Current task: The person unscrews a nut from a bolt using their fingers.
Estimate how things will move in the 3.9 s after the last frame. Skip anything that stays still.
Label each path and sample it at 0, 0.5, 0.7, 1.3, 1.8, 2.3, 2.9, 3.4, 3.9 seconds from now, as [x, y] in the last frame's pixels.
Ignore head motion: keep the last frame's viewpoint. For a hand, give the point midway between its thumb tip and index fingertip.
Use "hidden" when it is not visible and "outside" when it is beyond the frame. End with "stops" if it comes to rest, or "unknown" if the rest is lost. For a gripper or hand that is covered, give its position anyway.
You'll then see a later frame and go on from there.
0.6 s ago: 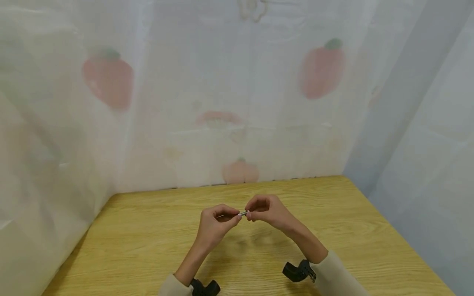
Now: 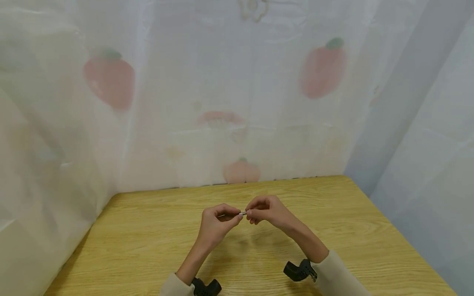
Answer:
small metal nut: [247, 213] [246, 212] [247, 212] [248, 212] [248, 211] [249, 211] [250, 209] [257, 211] hidden
right hand: [246, 214] [245, 213] [246, 214] [246, 214] [246, 211] [247, 214] [248, 211] [255, 213] [276, 213]

